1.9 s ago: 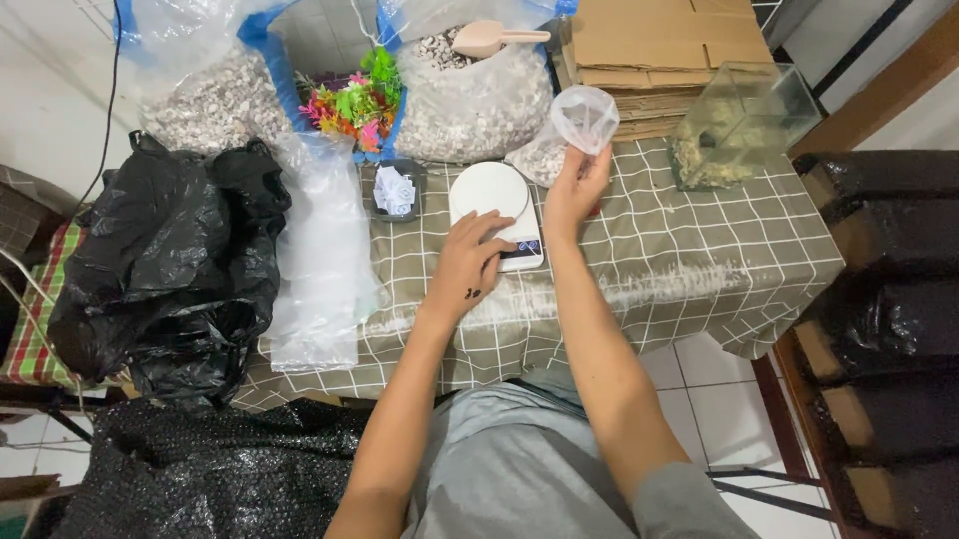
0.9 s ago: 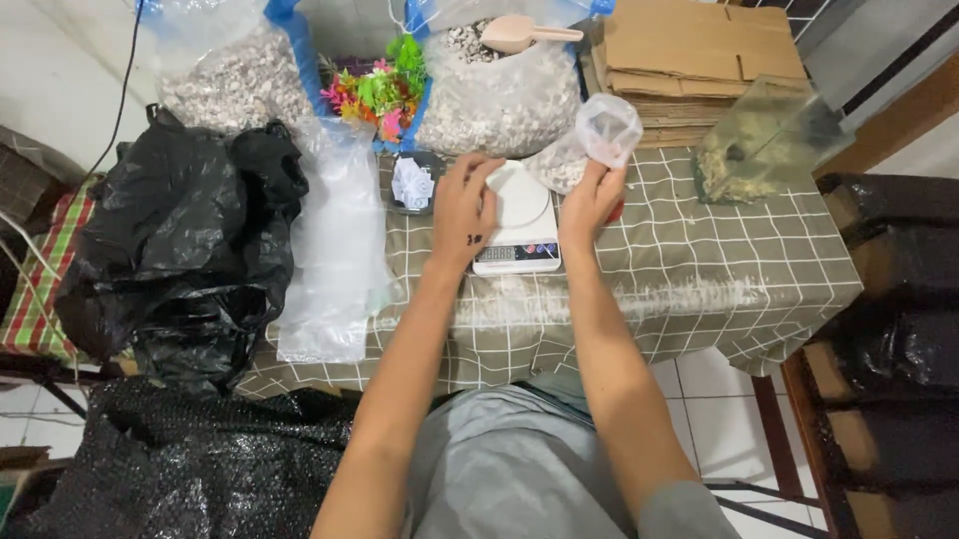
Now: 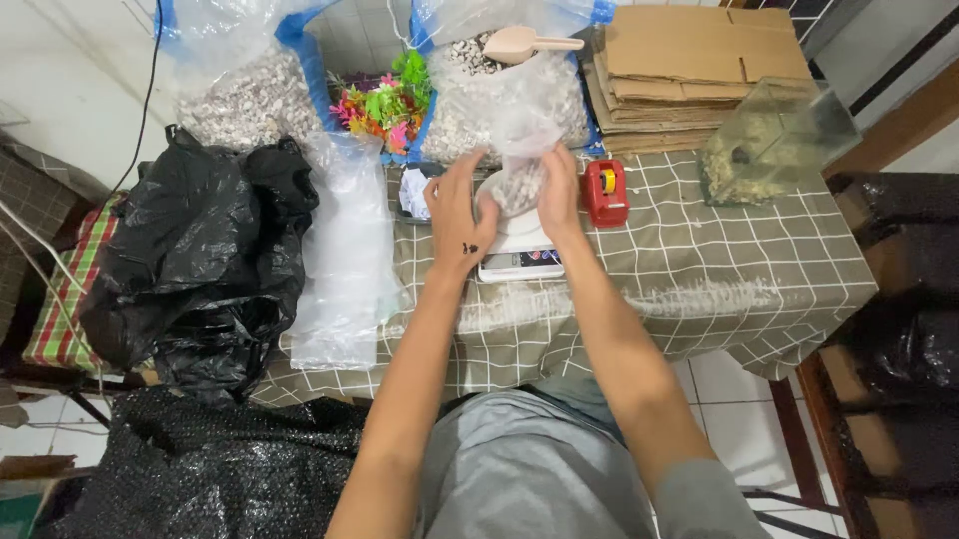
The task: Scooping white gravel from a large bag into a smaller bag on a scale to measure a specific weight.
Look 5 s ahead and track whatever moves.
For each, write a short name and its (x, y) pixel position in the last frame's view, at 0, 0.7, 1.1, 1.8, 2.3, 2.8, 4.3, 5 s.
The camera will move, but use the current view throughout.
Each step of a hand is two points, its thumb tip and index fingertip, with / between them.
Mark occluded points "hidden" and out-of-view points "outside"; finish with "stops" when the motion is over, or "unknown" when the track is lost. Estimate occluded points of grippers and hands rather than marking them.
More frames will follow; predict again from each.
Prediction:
small clear plastic bag of gravel: (520, 169) (527, 180) (531, 192) stops
pale pink plastic scoop: (520, 43) (520, 43) (520, 43) (516, 37) (554, 33) (660, 139) (580, 161) (575, 163)
left hand: (487, 196)/(486, 153) (503, 211)/(503, 156) (454, 176)/(457, 145) (469, 127)/(474, 105) (475, 138)/(482, 111) (476, 111)/(495, 110) (512, 173)/(519, 147) (520, 197)/(520, 166)
right hand: (533, 149)/(529, 127) (544, 179)/(550, 152) (606, 161)/(605, 137) (551, 67)/(562, 37) (596, 58)/(604, 50) (740, 99)/(736, 104) (628, 135)/(633, 131) (614, 138)/(620, 130)

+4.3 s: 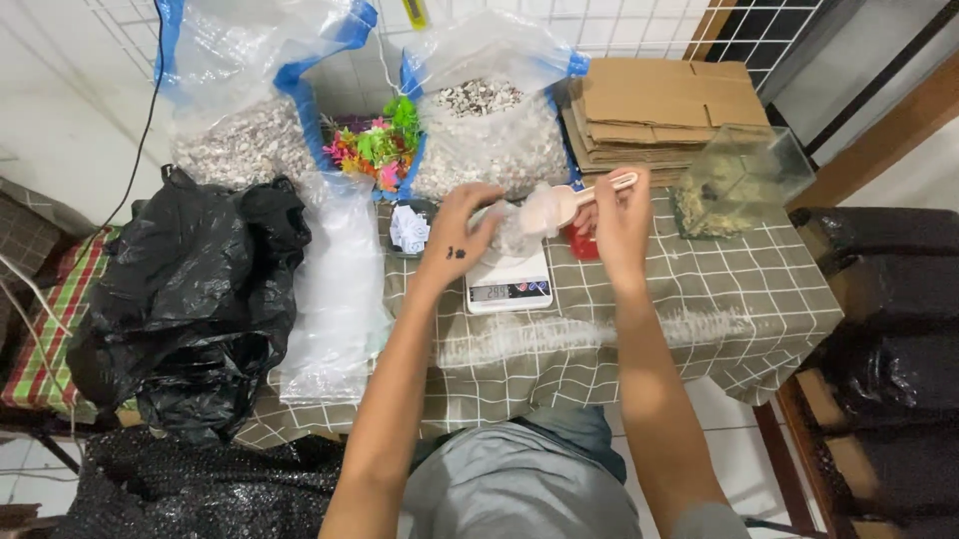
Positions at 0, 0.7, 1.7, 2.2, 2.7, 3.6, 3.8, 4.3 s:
pale pink plastic scoop: (562, 202) (557, 203) (538, 199) (542, 198) (543, 201) (618, 173) (607, 124) (549, 97)
left hand: (498, 212)/(505, 189) (507, 234)/(506, 205) (509, 233)/(501, 199) (511, 240)/(501, 193) (508, 229)/(504, 188) (463, 175)/(475, 156) (441, 171)/(452, 152) (445, 179)/(453, 163)
right hand: (605, 178)/(610, 174) (592, 180)/(598, 173) (556, 181)/(563, 175) (572, 179)/(580, 178) (575, 190)/(578, 194) (674, 168)/(678, 170) (657, 120)/(660, 128) (577, 96)/(569, 84)

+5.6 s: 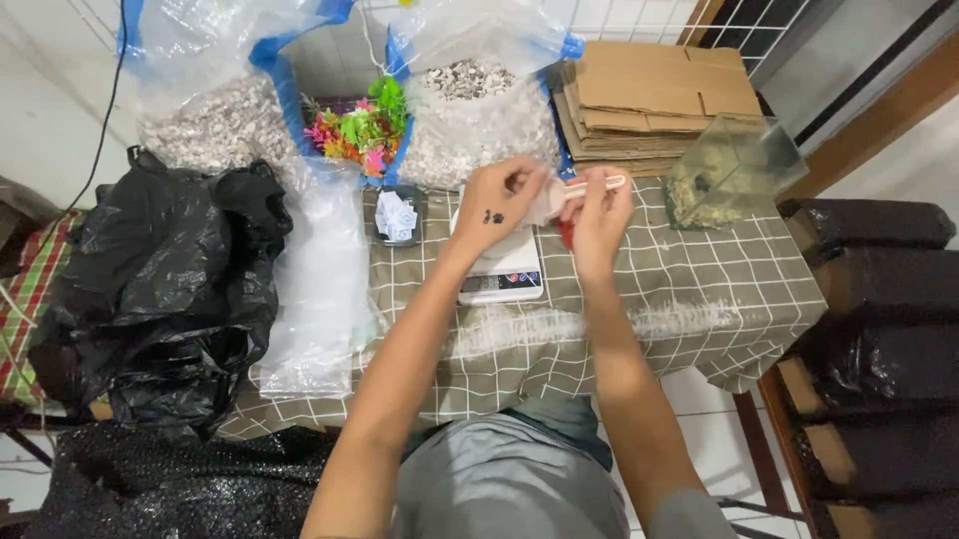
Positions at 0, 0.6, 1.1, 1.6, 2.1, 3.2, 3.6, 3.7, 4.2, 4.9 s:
small clear plastic bag of gravel: (530, 207) (504, 206) (498, 207) (507, 207) (504, 207) stops
pale pink plastic scoop: (560, 193) (541, 189) (529, 182) (556, 190) (612, 191) (625, 135) (572, 194) (572, 195) (550, 194) (530, 188)
left hand: (546, 172)/(546, 176) (487, 223)/(485, 189) (490, 232)/(487, 187) (483, 216)/(480, 178) (434, 183)/(436, 152) (446, 190)/(444, 161) (481, 215)/(481, 187) (483, 214)/(480, 187) (491, 226)/(488, 197) (500, 234)/(488, 189)
right hand: (602, 172)/(594, 172) (579, 161)/(570, 165) (560, 146)/(553, 156) (608, 176)/(604, 173) (674, 187)/(663, 187) (698, 124)/(685, 123) (637, 176)/(620, 182) (640, 180)/(622, 183) (599, 165)/(582, 172) (572, 153)/(556, 160)

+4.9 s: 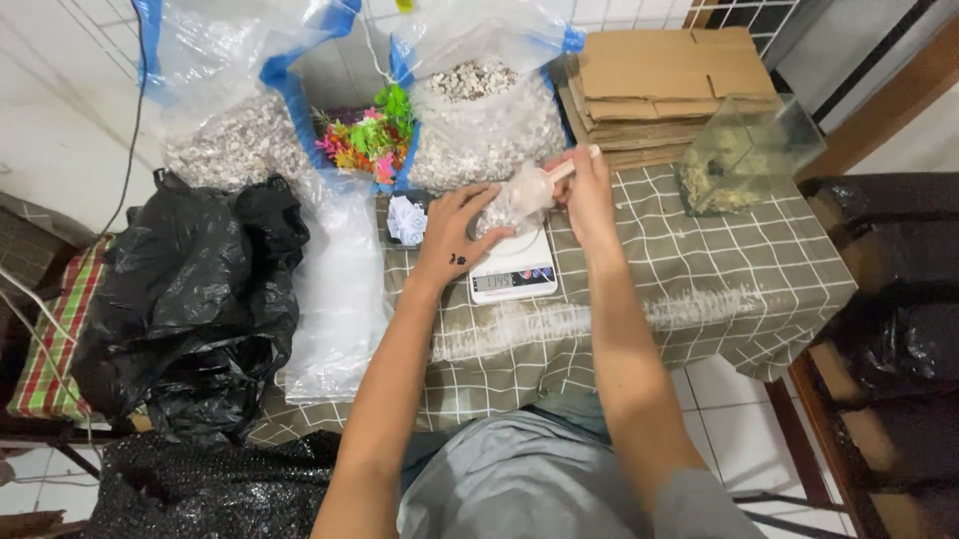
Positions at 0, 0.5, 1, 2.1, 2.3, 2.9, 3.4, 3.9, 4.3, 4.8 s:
pale pink plastic scoop: (541, 183) (561, 189) (628, 183) (622, 182) (616, 185) (566, 190) (565, 193) (549, 192) (548, 192) (576, 186)
left hand: (513, 230)/(499, 187) (497, 215)/(493, 193) (412, 174)/(399, 144) (463, 194)/(465, 169) (463, 193)/(468, 171) (494, 228)/(500, 192) (504, 240)/(501, 201) (509, 236)/(503, 205) (512, 236)/(510, 206) (501, 219)/(494, 216)
right hand: (581, 145)/(566, 154) (616, 173)/(606, 174) (697, 177)/(683, 176) (701, 166)/(685, 158) (690, 161)/(674, 157) (629, 163)/(613, 161) (622, 167)/(605, 165) (600, 157)/(581, 159) (593, 164)/(581, 167) (638, 169)/(626, 169)

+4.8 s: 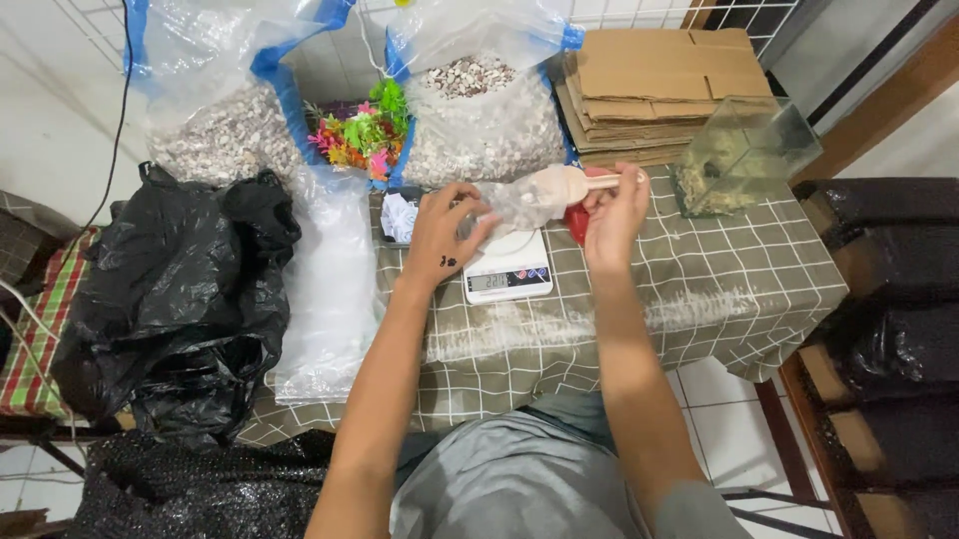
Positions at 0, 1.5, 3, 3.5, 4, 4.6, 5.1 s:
pale pink plastic scoop: (571, 184) (572, 93) (539, 197) (577, 195) (627, 189) (569, 76) (618, 202)
left hand: (495, 218)/(488, 214) (438, 177)/(442, 157) (493, 224)/(502, 193) (477, 208)/(488, 199) (423, 177)/(436, 154) (425, 180)/(413, 153) (464, 193)/(477, 171)
right hand: (633, 169)/(621, 169) (618, 87)/(605, 84) (588, 165)/(573, 168) (644, 175)/(631, 173) (707, 184)/(688, 181) (600, 77)/(589, 67) (695, 189)/(672, 185)

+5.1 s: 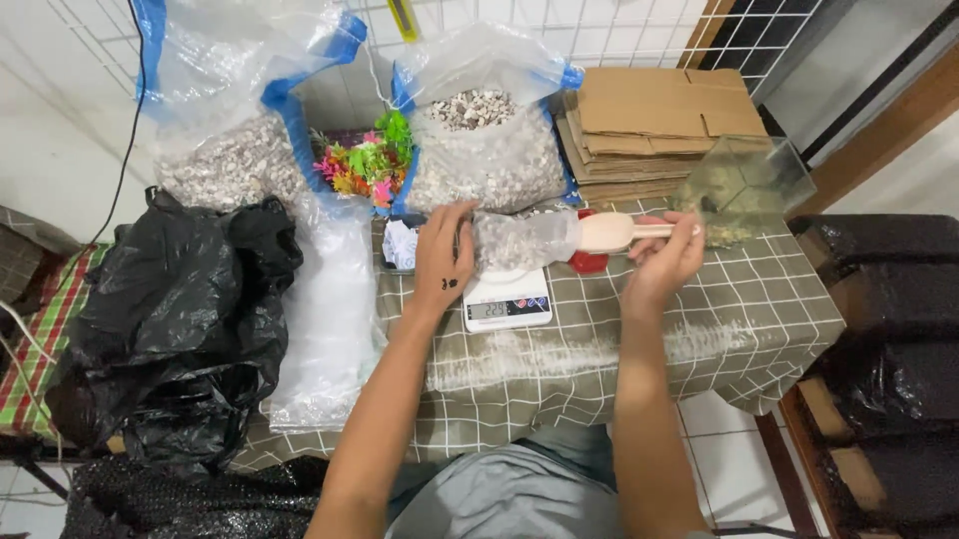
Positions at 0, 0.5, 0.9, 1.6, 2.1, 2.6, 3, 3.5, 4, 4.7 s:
pale pink plastic scoop: (617, 232) (588, 233) (570, 227) (560, 212) (541, 195) (569, 220) (589, 210) (633, 205) (571, 226) (579, 230)
left hand: (466, 221)/(479, 200) (458, 215)/(475, 200) (486, 244)/(492, 238) (494, 255)/(496, 220) (501, 242)/(490, 206) (523, 257)/(518, 216) (528, 233)/(531, 222) (494, 218)/(490, 196) (538, 206)/(533, 217) (536, 246)/(521, 232)
right hand: (694, 221)/(671, 217) (667, 220)/(644, 218) (636, 204)/(618, 199) (639, 188)/(614, 181) (618, 178)/(597, 172) (645, 200)/(626, 195) (661, 198)/(642, 192) (715, 211)/(699, 203) (640, 201)/(623, 205) (651, 205)/(640, 211)

